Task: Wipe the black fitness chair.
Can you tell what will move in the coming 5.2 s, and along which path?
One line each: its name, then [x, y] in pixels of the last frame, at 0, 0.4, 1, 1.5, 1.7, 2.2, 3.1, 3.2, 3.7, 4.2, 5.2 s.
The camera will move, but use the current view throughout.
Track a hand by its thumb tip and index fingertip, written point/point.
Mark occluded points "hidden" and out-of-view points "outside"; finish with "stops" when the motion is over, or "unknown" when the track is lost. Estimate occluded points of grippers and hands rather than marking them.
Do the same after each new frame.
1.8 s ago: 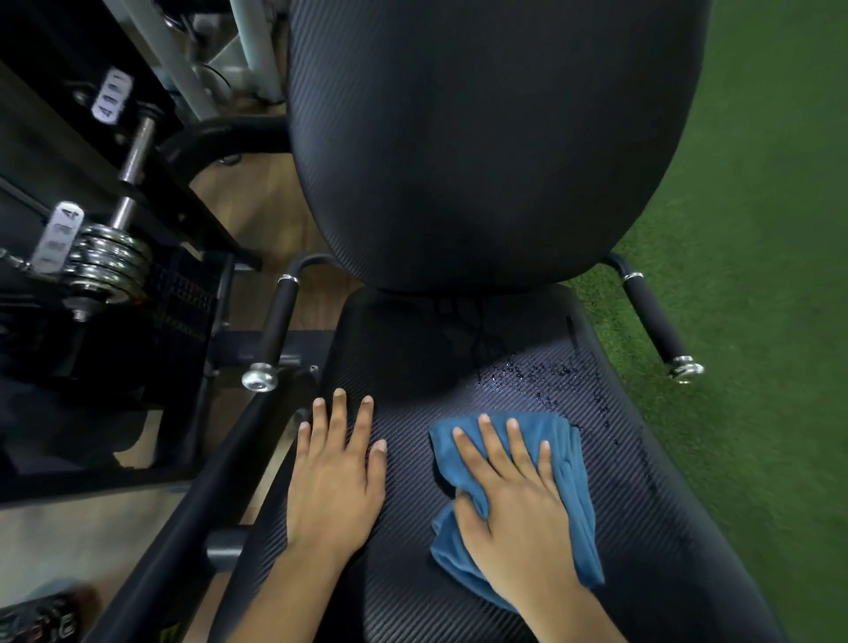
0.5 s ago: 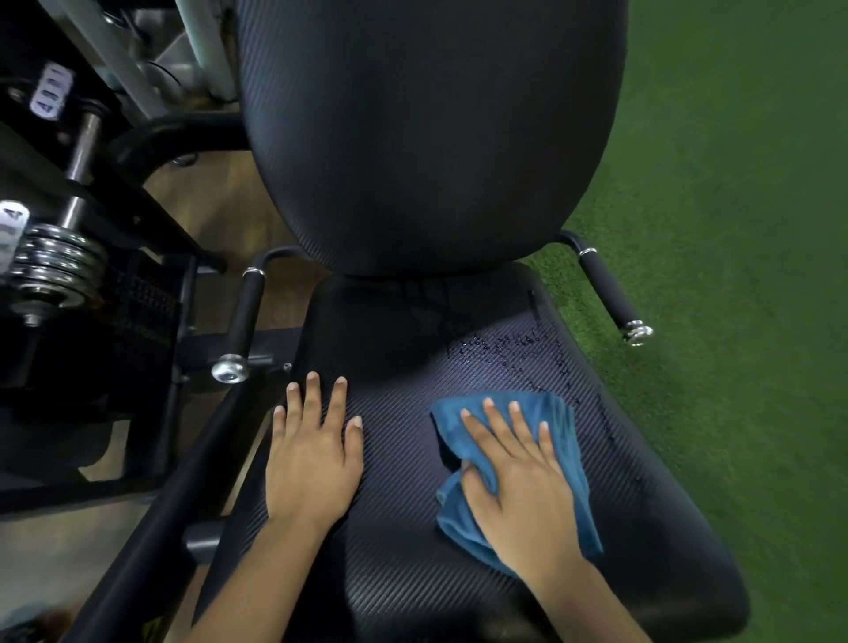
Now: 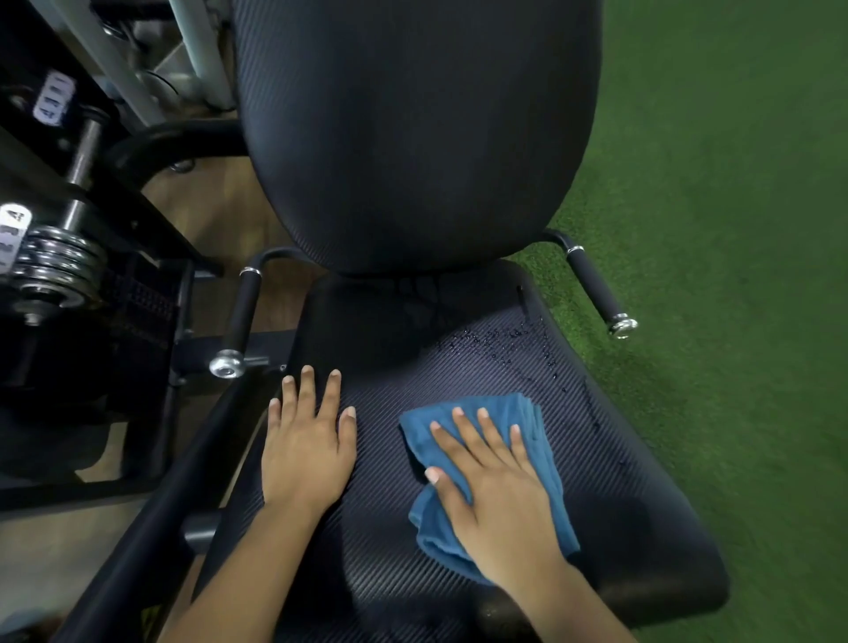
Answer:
blue cleaning cloth: [488, 484] [479, 487] [490, 492] [512, 499] [531, 463] [526, 458] [494, 430] [475, 416] [474, 406] [461, 383] [440, 373]
left hand: [347, 408]/[329, 372] [349, 409]/[330, 371] [330, 415]/[313, 368] [350, 460]/[330, 413] [341, 487]/[319, 432] [340, 485]/[312, 435] [333, 416]/[310, 379] [341, 409]/[318, 371] [342, 384]/[325, 349] [345, 391]/[328, 357] [332, 376]/[312, 340]
right hand: [437, 462]/[438, 428] [420, 467]/[423, 434] [441, 476]/[442, 436] [460, 487]/[456, 442] [473, 437]/[479, 396] [464, 439]/[469, 397] [445, 415]/[445, 372] [424, 404]/[425, 364] [418, 406]/[421, 367] [412, 373]/[417, 343] [390, 363]/[395, 329]

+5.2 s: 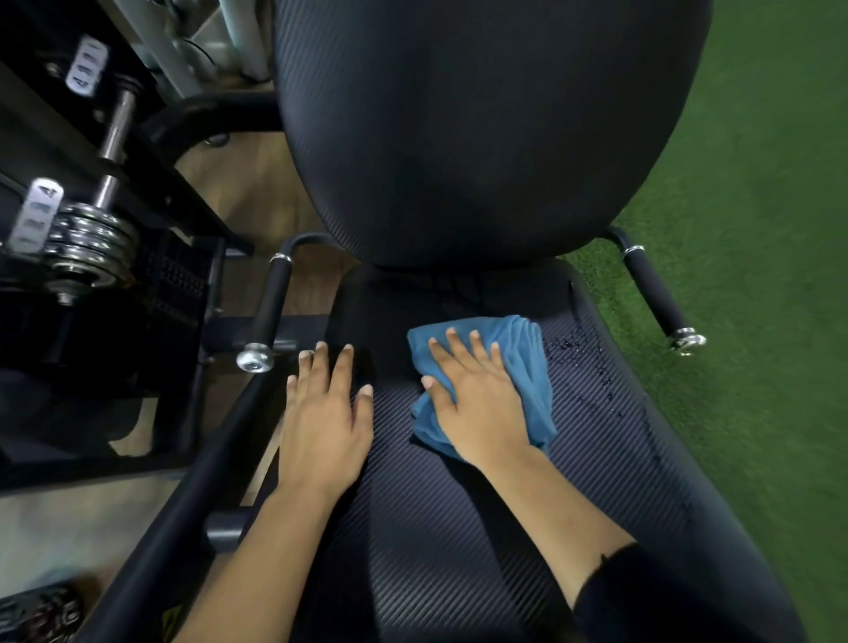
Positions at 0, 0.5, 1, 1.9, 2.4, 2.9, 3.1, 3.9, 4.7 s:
blue cleaning cloth: [481, 386] [474, 400] [453, 392] [434, 341] [425, 322] [434, 324] [406, 324] [425, 340] [449, 374]
left hand: [364, 384]/[344, 341] [367, 387]/[348, 346] [360, 383]/[340, 343] [347, 380]/[328, 342] [337, 381]/[318, 342] [334, 384]/[322, 348] [329, 394]/[310, 357] [323, 394]/[298, 360] [325, 406]/[301, 369]
right hand: [426, 372]/[433, 334] [421, 390]/[421, 350] [401, 385]/[401, 346] [391, 325]/[400, 291] [386, 295]/[407, 270] [393, 301]/[409, 274] [360, 313]/[365, 280] [380, 331]/[385, 296] [400, 369]/[404, 343]

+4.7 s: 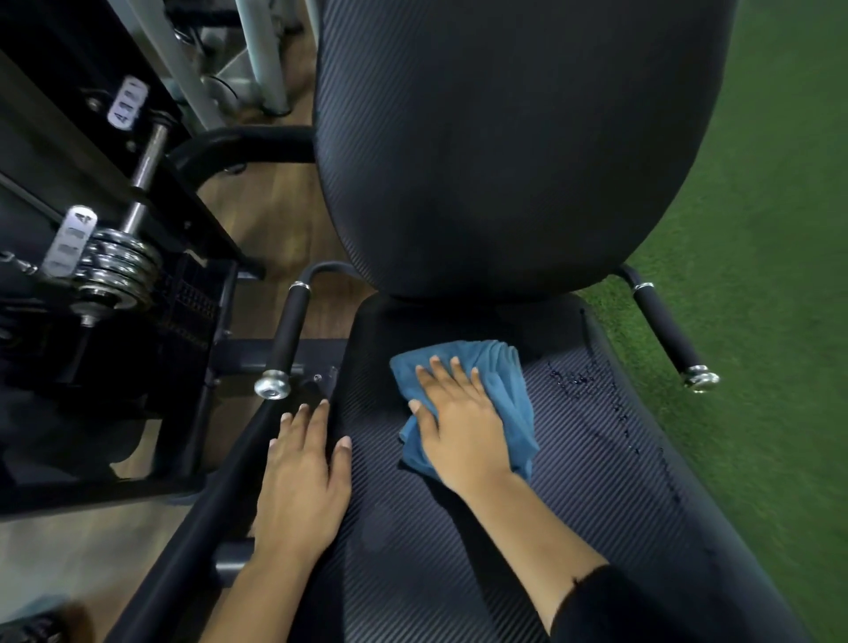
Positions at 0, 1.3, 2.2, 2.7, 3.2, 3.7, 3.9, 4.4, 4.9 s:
blue cleaning cloth: [466, 407] [442, 455] [423, 446] [402, 458] [351, 490] [307, 587] [364, 601] outside outside
left hand: [342, 437]/[319, 398] [507, 441]/[462, 405] [502, 438]/[456, 384] [468, 451]/[447, 402] [407, 490]/[398, 440] [368, 576]/[360, 519] [428, 591]/[410, 528] outside/[419, 615] outside/[362, 615]
right hand: [418, 401]/[421, 374] [548, 465]/[549, 419] [550, 470]/[549, 418] [553, 474]/[549, 417] [545, 464]/[552, 415] [552, 470]/[558, 421] [539, 535]/[539, 470] [543, 564]/[539, 498] [540, 562]/[534, 496]

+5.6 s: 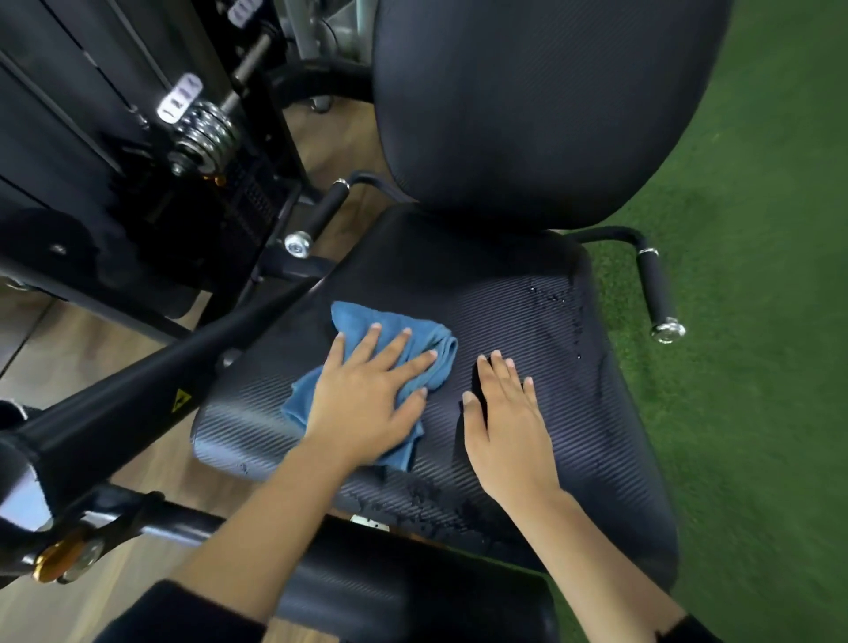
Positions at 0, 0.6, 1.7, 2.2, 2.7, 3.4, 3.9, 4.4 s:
blue cleaning cloth: [372, 381] [341, 300] [385, 250] [392, 237] [419, 246] [482, 256] [473, 258] [482, 279]
left hand: [419, 388]/[424, 355] [383, 292]/[382, 274] [421, 249]/[427, 236] [429, 234]/[431, 217] [465, 251]/[462, 232] [517, 259]/[523, 249] [513, 258]/[515, 247] [516, 284]/[527, 273]
right hand: [469, 388]/[484, 346] [473, 348]/[494, 318] [464, 300]/[479, 281] [463, 312]/[478, 295] [502, 319]/[516, 300] [507, 343]/[517, 325] stops

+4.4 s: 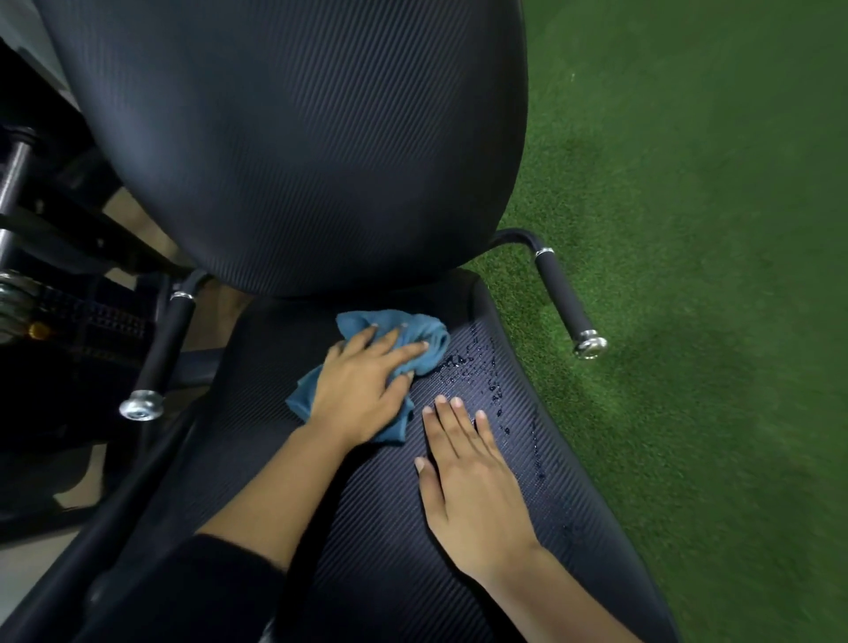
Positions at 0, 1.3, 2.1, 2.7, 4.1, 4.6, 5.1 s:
blue cleaning cloth: [371, 374] [359, 381] [377, 436] [478, 372] [464, 338] [444, 326] [443, 330]
left hand: [410, 370]/[422, 342] [404, 377]/[409, 344] [299, 368]/[287, 329] [342, 367]/[323, 332] stops
right hand: [421, 457]/[430, 413] [420, 454]/[427, 406] [317, 438]/[363, 389] [413, 361]/[447, 316] [426, 331]/[425, 301] [403, 319]/[408, 290] [407, 315]/[416, 294]

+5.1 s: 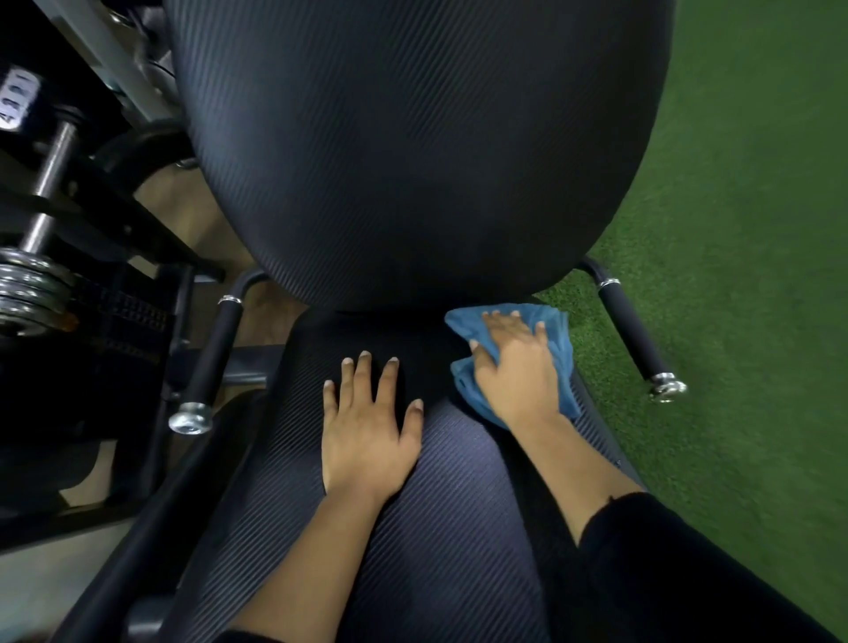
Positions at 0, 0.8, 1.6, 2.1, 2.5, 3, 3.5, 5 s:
blue cleaning cloth: [514, 362] [434, 369] [460, 382] [412, 462] [390, 432] [393, 407] [390, 398] [586, 457]
left hand: [418, 400]/[390, 354] [330, 422]/[311, 373] [328, 429]/[299, 380] [313, 460]/[294, 407] [295, 473]/[276, 419] [285, 464]/[271, 411] [295, 467]/[283, 414] [431, 484]/[417, 420]
right hand: [479, 343]/[484, 319] [391, 352]/[407, 318] [429, 377]/[430, 341] [368, 470]/[360, 419] [346, 432]/[347, 387] [333, 403]/[352, 360] [340, 389]/[351, 352] [535, 437]/[547, 393]

